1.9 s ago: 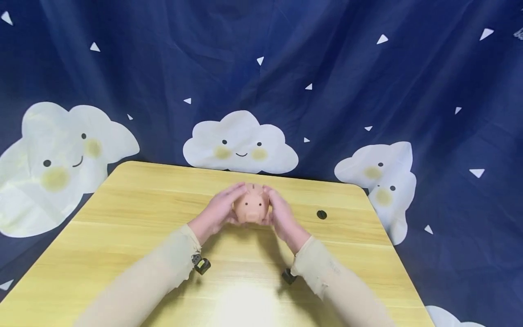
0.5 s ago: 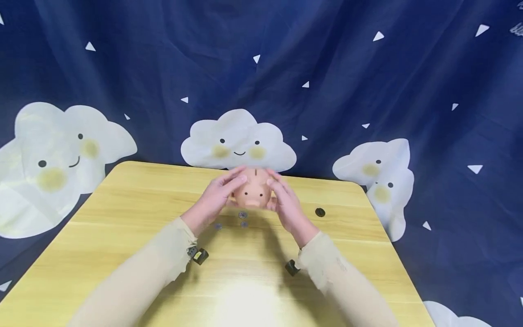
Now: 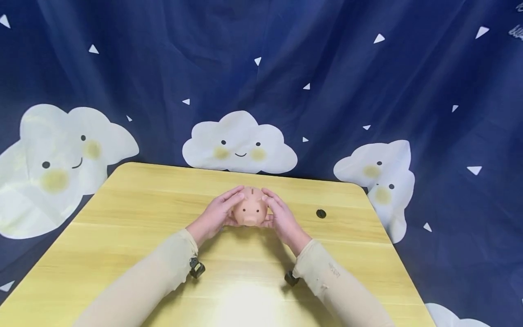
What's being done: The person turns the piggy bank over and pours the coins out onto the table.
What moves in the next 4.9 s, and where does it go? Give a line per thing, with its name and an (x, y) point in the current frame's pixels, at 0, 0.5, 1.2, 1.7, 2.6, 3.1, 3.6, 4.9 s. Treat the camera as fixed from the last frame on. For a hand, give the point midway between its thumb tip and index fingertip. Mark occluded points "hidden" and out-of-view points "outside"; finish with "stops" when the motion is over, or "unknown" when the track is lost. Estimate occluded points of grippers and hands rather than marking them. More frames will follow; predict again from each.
pink piggy bank: (251, 207) (251, 199) (250, 209) (249, 212) (248, 215) (255, 191) (250, 213) (252, 210)
right hand: (261, 194) (262, 185) (259, 196) (258, 197) (259, 201) (267, 184) (261, 199) (263, 198)

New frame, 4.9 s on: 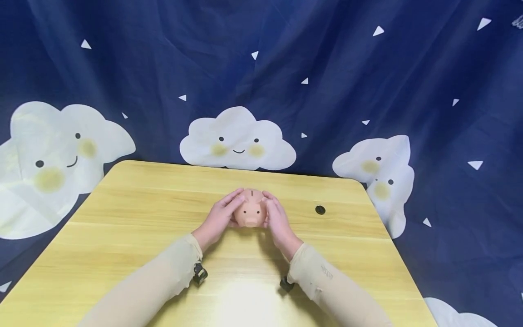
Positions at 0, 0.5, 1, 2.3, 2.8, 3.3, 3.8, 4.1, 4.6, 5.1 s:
pink piggy bank: (251, 208) (260, 179) (249, 208) (249, 209) (253, 192) (248, 211) (249, 200) (250, 200) (248, 206) (248, 211)
left hand: (242, 193) (248, 175) (238, 193) (237, 195) (241, 187) (237, 198) (238, 182) (239, 183) (237, 192) (238, 193)
right hand: (262, 196) (273, 176) (258, 195) (259, 196) (265, 187) (259, 198) (260, 183) (262, 185) (259, 193) (257, 194)

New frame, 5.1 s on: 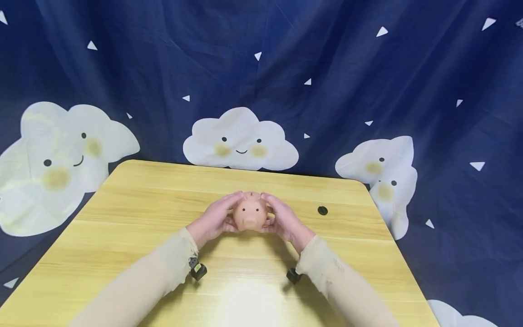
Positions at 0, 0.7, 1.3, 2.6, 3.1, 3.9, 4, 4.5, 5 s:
pink piggy bank: (250, 211) (251, 209) (249, 214) (249, 207) (248, 210) (248, 202) (250, 192) (248, 212) (247, 218)
left hand: (241, 193) (240, 194) (239, 198) (241, 188) (238, 197) (239, 198) (239, 193) (239, 207) (237, 209)
right hand: (259, 194) (261, 195) (259, 199) (259, 189) (258, 198) (256, 199) (258, 195) (256, 209) (256, 208)

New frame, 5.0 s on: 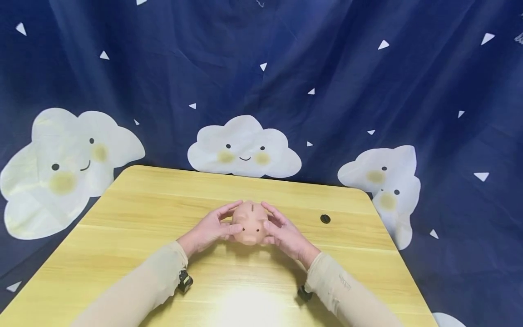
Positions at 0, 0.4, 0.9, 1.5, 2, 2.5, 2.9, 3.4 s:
pink piggy bank: (251, 223) (253, 225) (253, 221) (252, 223) (254, 205) (253, 195) stops
left hand: (241, 214) (246, 222) (246, 218) (247, 220) (249, 204) (247, 194) stops
right hand: (260, 214) (257, 224) (256, 220) (255, 222) (256, 205) (254, 194) stops

